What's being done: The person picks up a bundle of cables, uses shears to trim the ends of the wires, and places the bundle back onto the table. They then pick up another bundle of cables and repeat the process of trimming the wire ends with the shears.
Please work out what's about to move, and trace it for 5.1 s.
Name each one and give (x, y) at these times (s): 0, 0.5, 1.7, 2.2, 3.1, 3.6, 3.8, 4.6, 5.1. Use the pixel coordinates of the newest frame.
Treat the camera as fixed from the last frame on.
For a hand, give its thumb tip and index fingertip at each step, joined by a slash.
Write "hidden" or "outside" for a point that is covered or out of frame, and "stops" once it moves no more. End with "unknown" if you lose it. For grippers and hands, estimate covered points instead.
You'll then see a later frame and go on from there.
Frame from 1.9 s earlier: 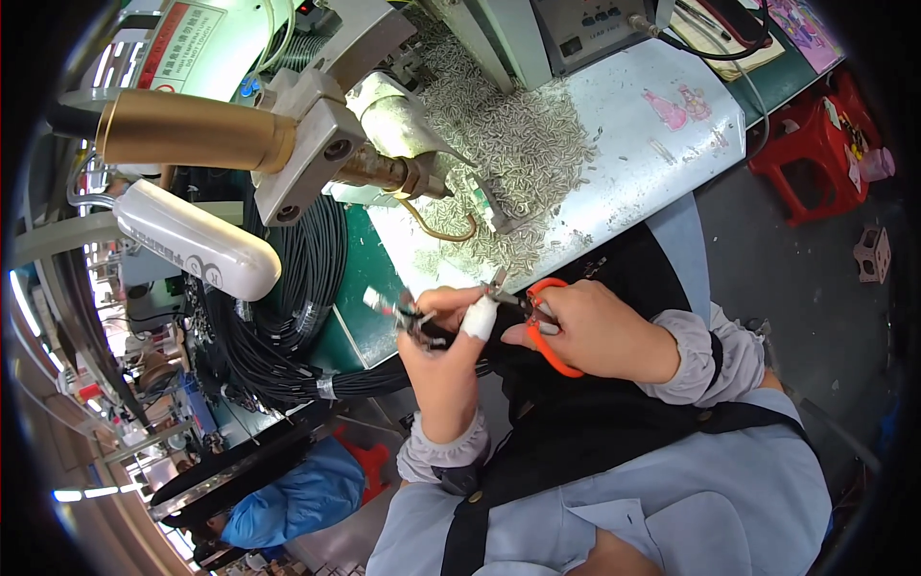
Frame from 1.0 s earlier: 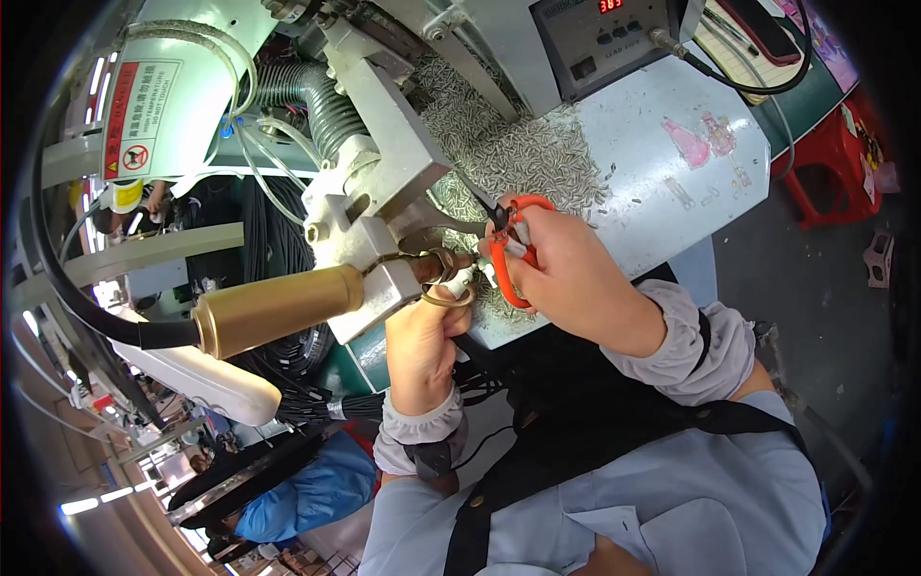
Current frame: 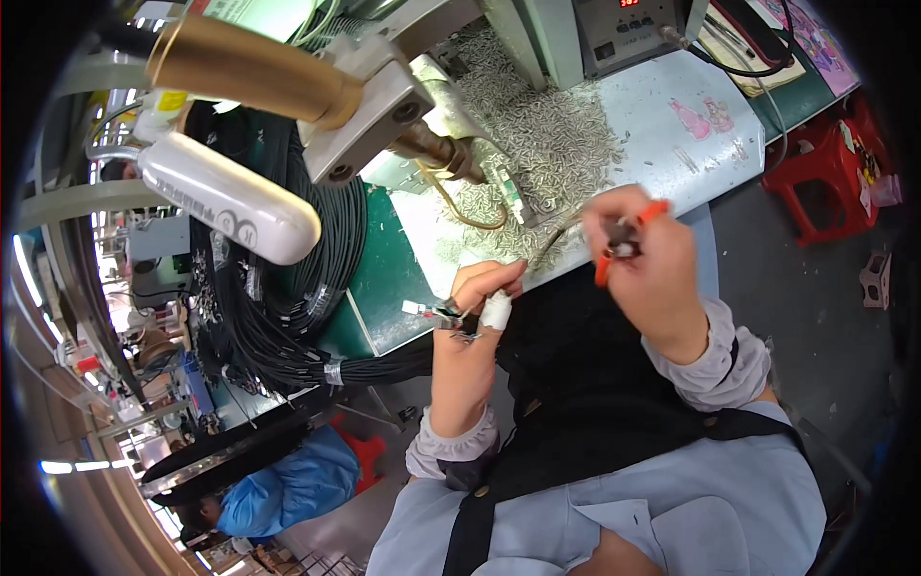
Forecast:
orange-handled shears: (622, 239) (621, 281) (590, 334) (598, 310) (542, 180) (531, 185) (531, 183) (561, 256) (590, 325)
taped bundle of black cables: (252, 334) (249, 334) (265, 333) (270, 333) (278, 337) (302, 330) (300, 337) (239, 339) (245, 339)
left hand: (513, 298)/(517, 275) (542, 349)/(545, 324) (538, 320)/(520, 297) (510, 310)/(496, 302) (474, 211)/(477, 211) (473, 217)/(485, 220) (471, 218)/(482, 220) (546, 317)/(556, 297) (523, 318)/(521, 296)
right hand: (577, 239)/(578, 240) (563, 329)/(563, 315) (554, 301)/(553, 291) (552, 328)/(571, 305) (521, 187)/(540, 202) (511, 191)/(535, 204) (513, 192)/(529, 201) (539, 281)/(535, 256) (562, 298)/(548, 288)

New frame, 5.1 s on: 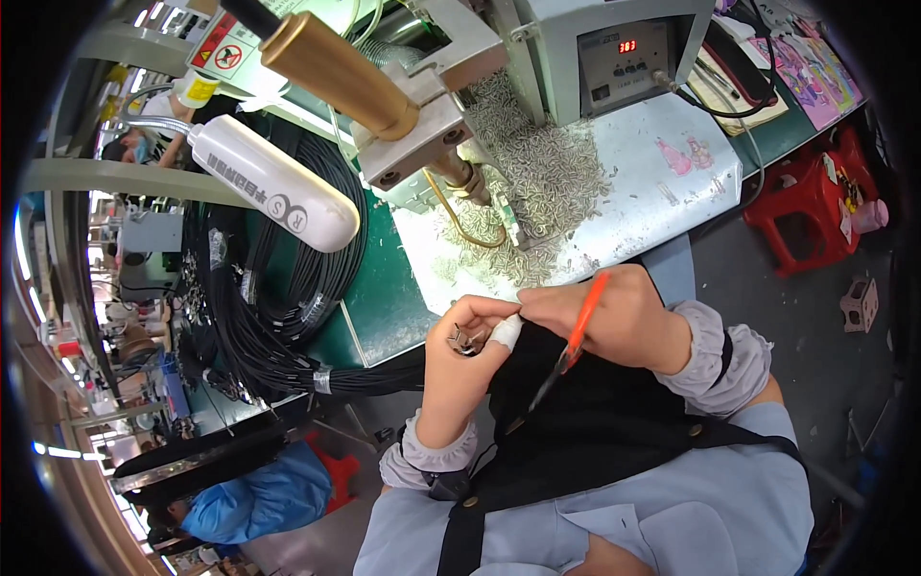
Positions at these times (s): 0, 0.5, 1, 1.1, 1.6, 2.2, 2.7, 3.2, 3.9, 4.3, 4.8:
orange-handled shears: (574, 340) (568, 335) (583, 320) (563, 326) (571, 334) (584, 313) (565, 327) (549, 326) (527, 214) (526, 214) (609, 252)
taped bundle of black cables: (245, 334) (245, 331) (258, 326) (258, 327) (262, 327) (268, 329) (265, 330) (263, 322) (307, 337) (307, 337) (267, 330)
left hand: (512, 333)/(511, 314) (523, 334)/(513, 314) (503, 329)/(491, 311) (500, 330)/(489, 312) (506, 331)/(492, 315) (513, 332)/(496, 311) (504, 332)/(490, 315) (494, 304)/(487, 286) (474, 236)/(483, 236) (472, 235)/(480, 237) (498, 288)/(502, 270)
right hand: (549, 315)/(538, 305) (542, 313)/(536, 303) (547, 320)/(554, 305) (553, 330)/(556, 317) (541, 315)/(533, 303) (540, 312)/(538, 308) (535, 349)/(568, 324) (530, 336)/(555, 333) (519, 217)/(526, 222) (519, 221)/(521, 222) (560, 249)/(562, 242)

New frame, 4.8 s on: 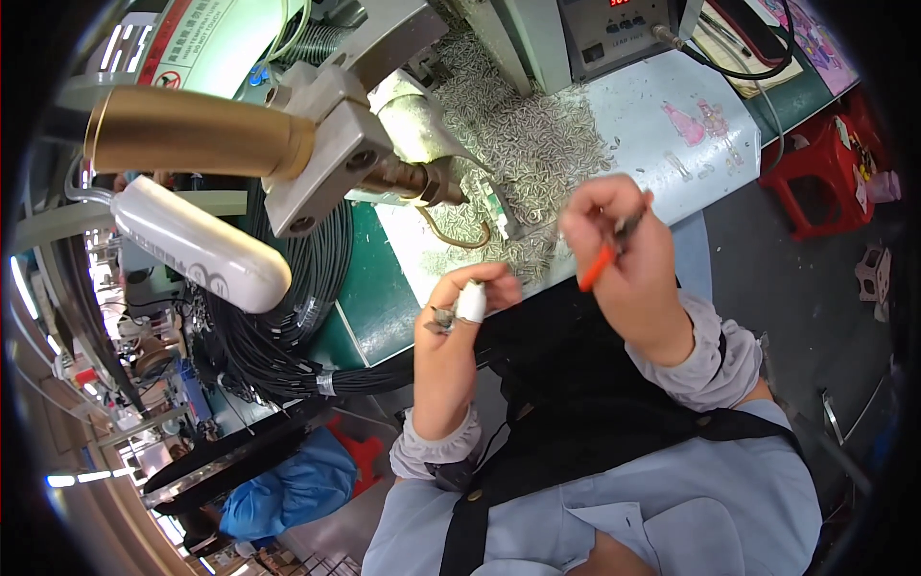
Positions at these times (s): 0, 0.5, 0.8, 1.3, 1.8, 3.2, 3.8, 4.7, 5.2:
orange-handled shears: (613, 242) (582, 342) (583, 334) (595, 355) (583, 333) (520, 199) (585, 230) (587, 339) (573, 324)
taped bundle of black cables: (252, 357) (244, 355) (243, 358) (248, 354) (251, 355) (293, 351) (259, 355) (248, 356) (249, 354)
left hand: (490, 286)/(495, 263) (499, 332)/(506, 310) (503, 327)/(495, 301) (516, 339)/(514, 319) (518, 338)/(504, 320) (453, 227)/(470, 226) (475, 272)/(480, 251) (510, 324)/(501, 305) (510, 320)/(506, 304)
right hand: (555, 241)/(558, 232) (550, 299)/(542, 285) (544, 322)/(541, 309) (554, 326)/(540, 315) (547, 323)/(546, 313) (500, 205)/(510, 208) (536, 237)/(538, 237) (547, 313)/(537, 298) (534, 300)/(536, 288)

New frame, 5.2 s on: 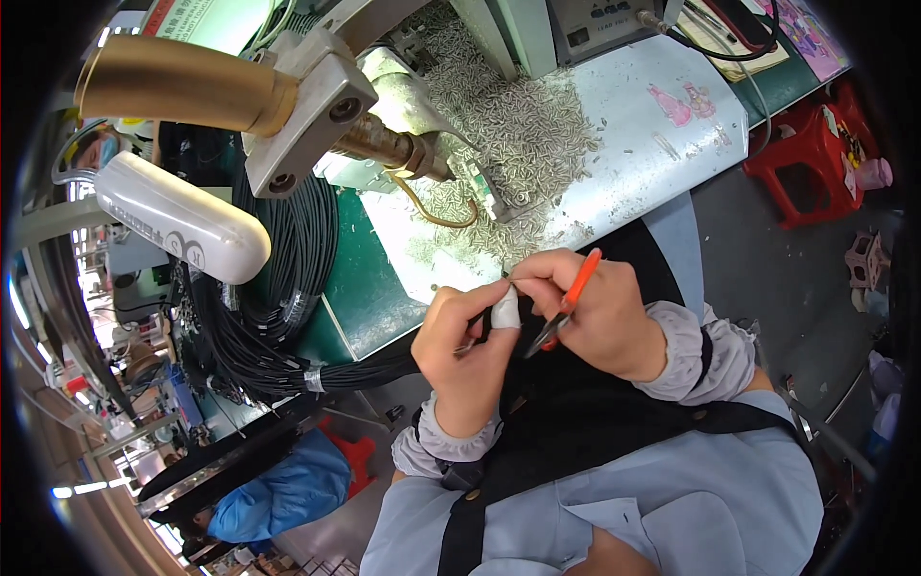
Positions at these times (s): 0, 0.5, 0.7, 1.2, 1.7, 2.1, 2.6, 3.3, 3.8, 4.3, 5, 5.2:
orange-handled shears: (566, 305) (563, 305) (547, 310) (562, 286) (508, 178) (506, 181) (611, 197) (588, 327) (585, 317) (575, 324) (552, 317) (555, 320)
taped bundle of black cables: (236, 346) (236, 349) (235, 346) (240, 344) (274, 349) (277, 348) (237, 343) stops
left hand: (501, 305)/(497, 287) (491, 306)/(475, 284) (489, 308)/(475, 287) (465, 238)/(462, 222) (447, 208)/(451, 204) (448, 217)/(447, 212) (473, 254)/(471, 234) (501, 308)/(500, 281) (499, 310)/(498, 283) (511, 324)/(506, 300) (501, 316)/(489, 293) (493, 301)/(491, 277)
right hand: (526, 282)/(527, 271) (527, 314)/(542, 291) (516, 331)/(556, 308) (525, 292)/(554, 295) (486, 186)/(514, 193) (485, 189)/(505, 192) (561, 202)/(575, 190) (541, 281)/(534, 274) (535, 293)/(530, 277) (541, 289)/(540, 282) (527, 337)/(568, 321) (538, 342)/(551, 328)

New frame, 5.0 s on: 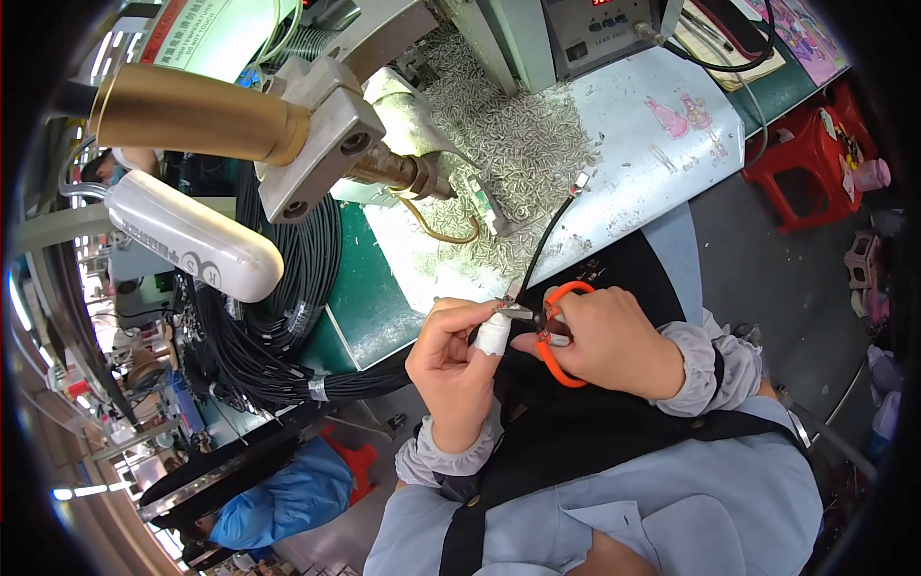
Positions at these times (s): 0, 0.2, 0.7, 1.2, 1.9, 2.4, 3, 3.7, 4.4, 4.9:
orange-handled shears: (550, 327) (553, 330) (566, 235) (505, 189) (543, 223) (675, 171) (470, 378) (445, 347) (493, 347) (556, 404)
taped bundle of black cables: (242, 356) (244, 360) (248, 356) (283, 351) (244, 357) (204, 348) (238, 323) (251, 281) (180, 375) (443, 444)
left hand: (501, 326)/(488, 304) (493, 311)/(490, 288) (456, 234)/(455, 220) (449, 222)/(459, 218) (467, 268)/(472, 248) (433, 350)/(430, 333) (345, 384)/(339, 369) (204, 251)/(184, 252) (199, 493)/(195, 496) (459, 477)/(455, 480)
right hand: (526, 346)/(566, 330) (537, 351)/(550, 337) (538, 214)/(537, 194) (490, 196)/(498, 205) (509, 235)/(520, 243) (654, 182)/(647, 167) (462, 406)/(418, 372) (421, 367)/(421, 341) (470, 379)/(473, 365) (556, 443)/(549, 400)

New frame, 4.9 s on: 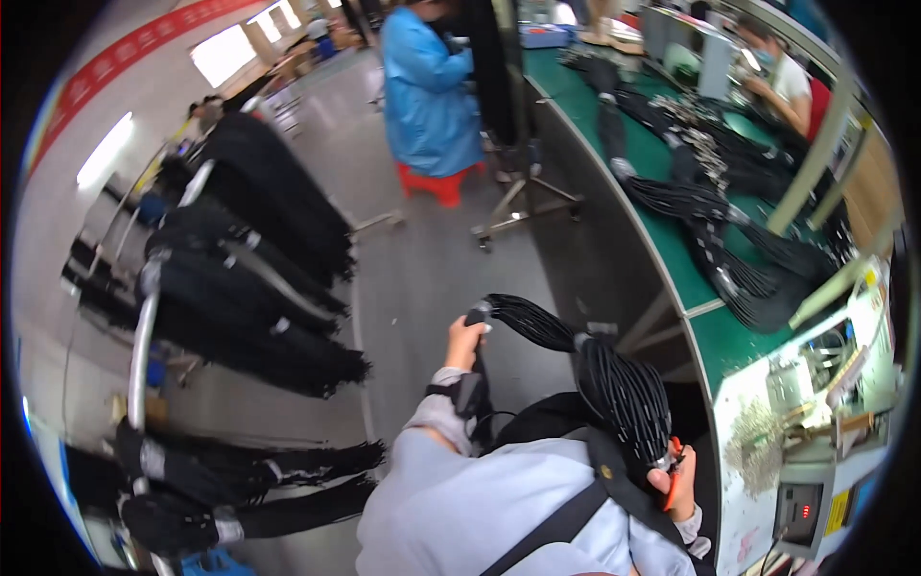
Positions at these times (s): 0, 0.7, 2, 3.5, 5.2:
orange-handled shears: (673, 472) (435, 249) (693, 431) (702, 303) (712, 369)
taped bundle of black cables: (583, 348) (166, 209) hidden hidden hidden
taped bundle of black cables: (755, 292) (755, 292) (722, 273) (691, 251) (684, 257)
left hand: (485, 324)/(478, 317) (269, 213)/(235, 202) (750, 281)/(748, 251) (743, 153)/(742, 142) (725, 312)/(734, 301)
right hand: (651, 473)/(656, 463) (383, 239)/(377, 201) (683, 407)/(677, 402) (682, 296)/(705, 277) (704, 348)/(714, 348)

